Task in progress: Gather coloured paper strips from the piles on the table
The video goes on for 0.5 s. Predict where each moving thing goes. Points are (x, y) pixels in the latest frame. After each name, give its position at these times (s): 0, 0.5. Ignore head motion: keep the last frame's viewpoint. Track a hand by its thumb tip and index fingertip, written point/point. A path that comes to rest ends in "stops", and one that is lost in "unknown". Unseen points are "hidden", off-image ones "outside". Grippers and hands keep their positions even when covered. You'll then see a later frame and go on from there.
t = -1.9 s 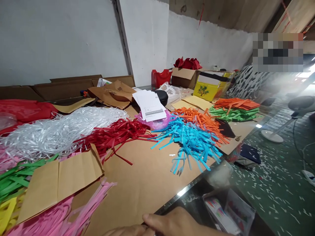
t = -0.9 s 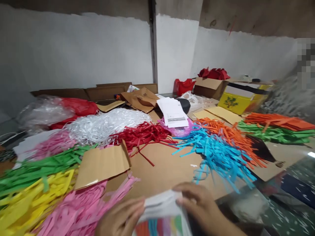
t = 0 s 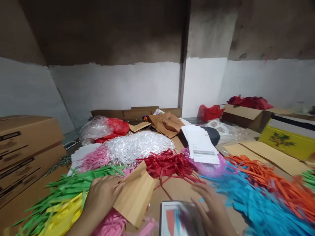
brown paper envelope: (135, 193) (151, 198)
left hand: (123, 182)/(124, 182) (161, 180)/(158, 191)
right hand: (192, 198)/(189, 187) (164, 184)/(157, 176)

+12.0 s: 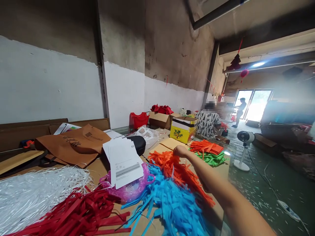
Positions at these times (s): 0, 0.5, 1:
bunch of orange paper strips: (171, 161) (171, 159) (102, 223)
right hand: (171, 155)/(172, 152) (166, 141)/(167, 139) (96, 196)/(100, 198)

